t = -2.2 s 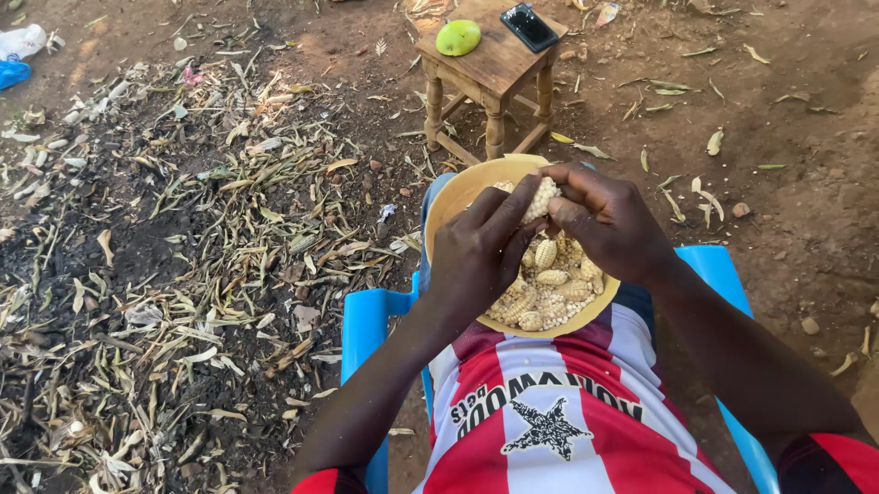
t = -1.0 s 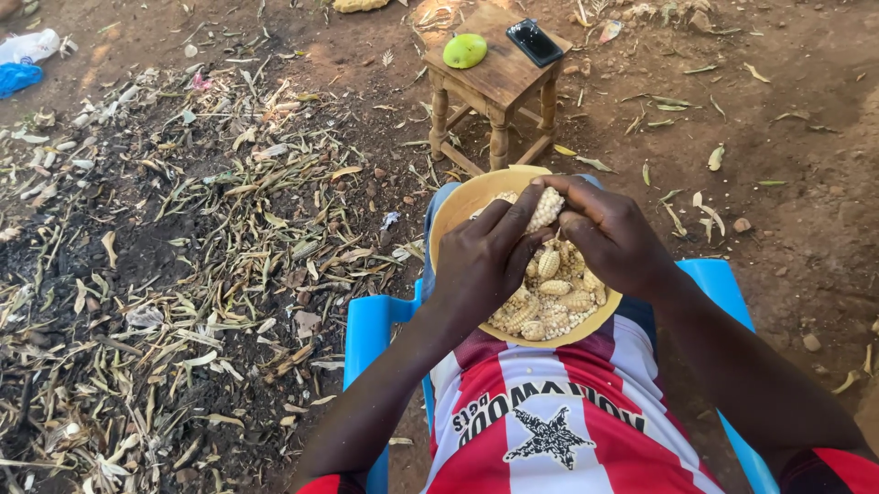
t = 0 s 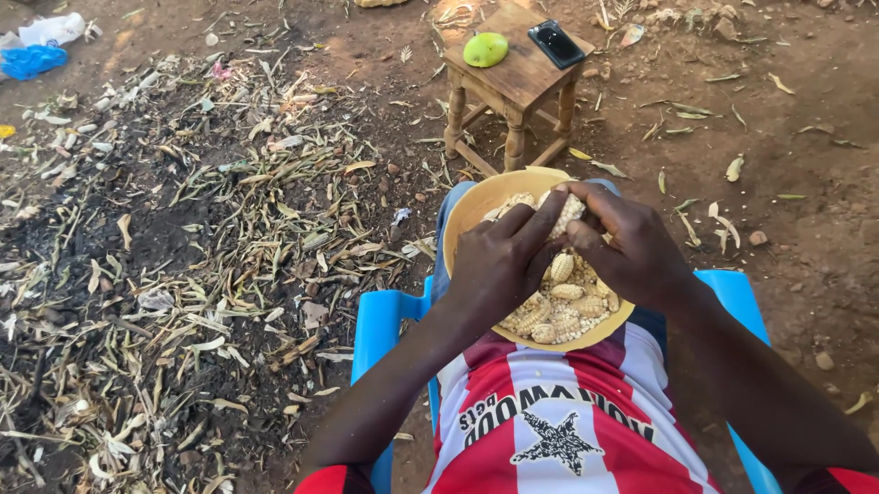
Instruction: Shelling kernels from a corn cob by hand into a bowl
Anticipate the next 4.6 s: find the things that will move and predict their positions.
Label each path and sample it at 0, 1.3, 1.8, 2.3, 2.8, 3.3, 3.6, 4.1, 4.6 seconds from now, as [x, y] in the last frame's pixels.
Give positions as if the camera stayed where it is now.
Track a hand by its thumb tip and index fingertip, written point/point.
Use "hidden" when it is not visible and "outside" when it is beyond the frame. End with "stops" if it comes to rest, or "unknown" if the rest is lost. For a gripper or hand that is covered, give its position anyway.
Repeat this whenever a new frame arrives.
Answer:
right hand: [565, 221]/[561, 184] [569, 217]/[556, 185] [581, 215]/[557, 188] [585, 220]/[562, 176] [566, 225]/[562, 180] [569, 222]/[562, 181] [585, 216]/[562, 185] stops

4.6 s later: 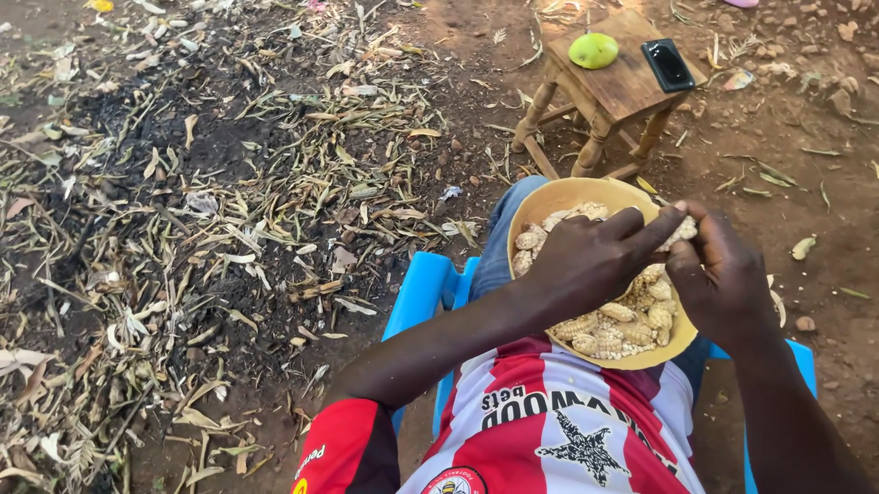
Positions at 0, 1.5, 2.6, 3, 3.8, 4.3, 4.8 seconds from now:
left hand: [640, 254]/[679, 211] [660, 256]/[694, 212] [674, 257]/[677, 222] [680, 243]/[684, 215] [677, 252]/[679, 222] [677, 248]/[677, 223] [668, 241]/[679, 207]
right hand: [683, 246]/[682, 201] [689, 243]/[677, 206] [690, 245]/[686, 206] [706, 236]/[684, 207] [698, 241]/[677, 211] [686, 246]/[672, 218] [729, 228]/[713, 203]

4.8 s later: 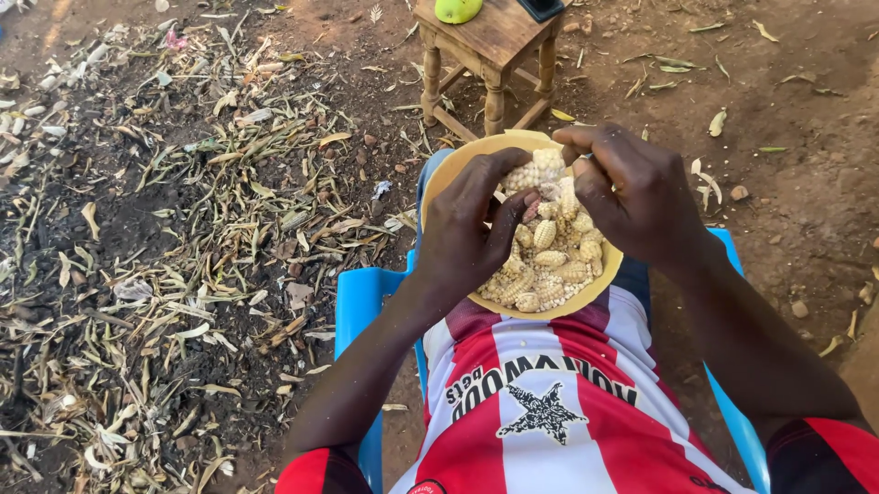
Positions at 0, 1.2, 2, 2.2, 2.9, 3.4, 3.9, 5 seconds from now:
small white corn cob: [521, 178] [552, 179] [553, 184] [545, 180] stops
left hand: [531, 193]/[526, 157] [555, 208]/[541, 145] [548, 208]/[546, 152] [544, 207]/[534, 145] [543, 206]/[540, 146] stops
right hand: [581, 160]/[561, 138] [577, 174]/[548, 151] [569, 175]/[534, 153] [568, 178]/[537, 150] [563, 178]/[536, 153] [549, 189]/[535, 153] [557, 185]/[532, 148] [561, 179]/[534, 158]

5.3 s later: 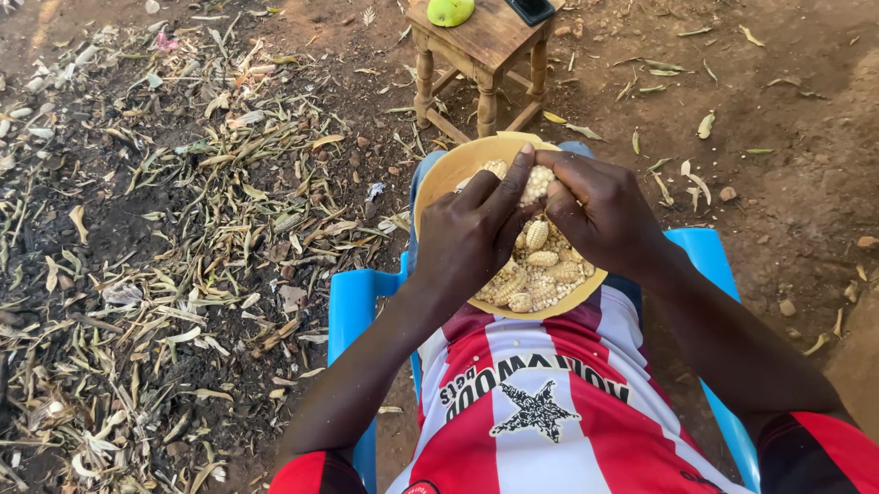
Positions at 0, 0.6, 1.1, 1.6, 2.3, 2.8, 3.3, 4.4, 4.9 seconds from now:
left hand: [533, 208]/[534, 148] [530, 207]/[535, 150] [532, 207]/[531, 146] [534, 207]/[536, 151] [532, 207]/[525, 147] [538, 209]/[536, 152] [532, 207]/[525, 145] [530, 207]/[541, 163] [526, 205]/[544, 165]

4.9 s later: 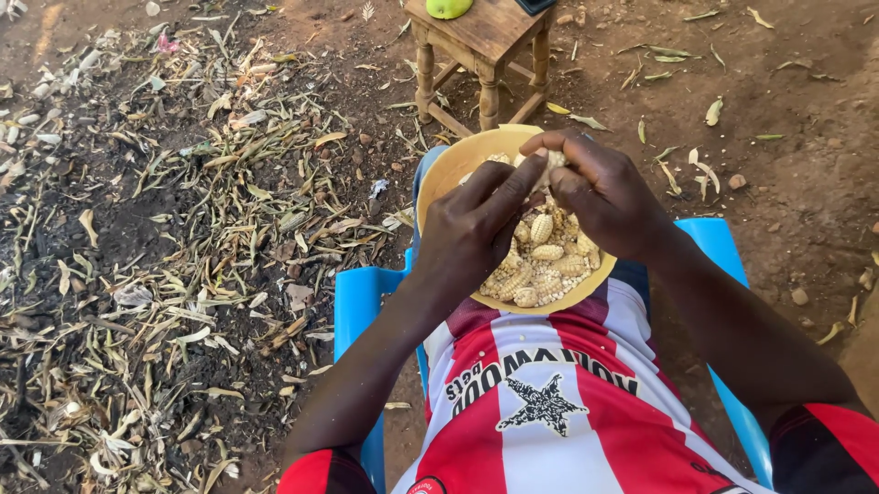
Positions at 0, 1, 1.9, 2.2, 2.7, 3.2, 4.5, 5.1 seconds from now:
small white corn cob: [548, 167] [534, 174] [530, 178] [535, 174] [536, 176] [505, 174] [536, 184] [529, 180]
left hand: [526, 197]/[544, 156] [529, 187]/[528, 156] [527, 192]/[526, 162] [529, 195]/[530, 162] [531, 200]/[533, 163] [513, 177]/[505, 187] [553, 209]/[529, 135] [537, 200]/[524, 136]
right hand: [559, 170]/[526, 147] [542, 183]/[518, 149] [549, 184]/[515, 155] [546, 179]/[514, 149] [542, 184]/[516, 154] [528, 196]/[504, 159] [559, 186]/[529, 191] [536, 195]/[556, 206]

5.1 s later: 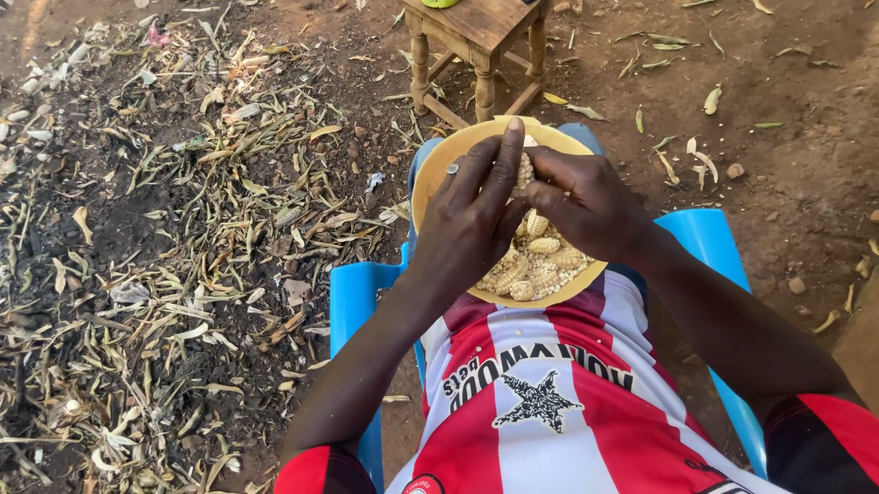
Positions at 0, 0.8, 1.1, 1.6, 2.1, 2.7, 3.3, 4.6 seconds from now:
left hand: [532, 192]/[517, 127] [523, 187]/[519, 118] [524, 188]/[530, 126] [524, 189]/[531, 125] [521, 190]/[536, 125] [531, 188]/[522, 111] [534, 193]/[531, 130] [525, 189]/[532, 143]
right hand: [530, 187]/[551, 198] [533, 173]/[506, 167] [535, 176]/[525, 177] [538, 171]/[524, 168] [540, 169]/[527, 173] [543, 160]/[509, 152] [543, 168]/[537, 180] [535, 178]/[531, 187]

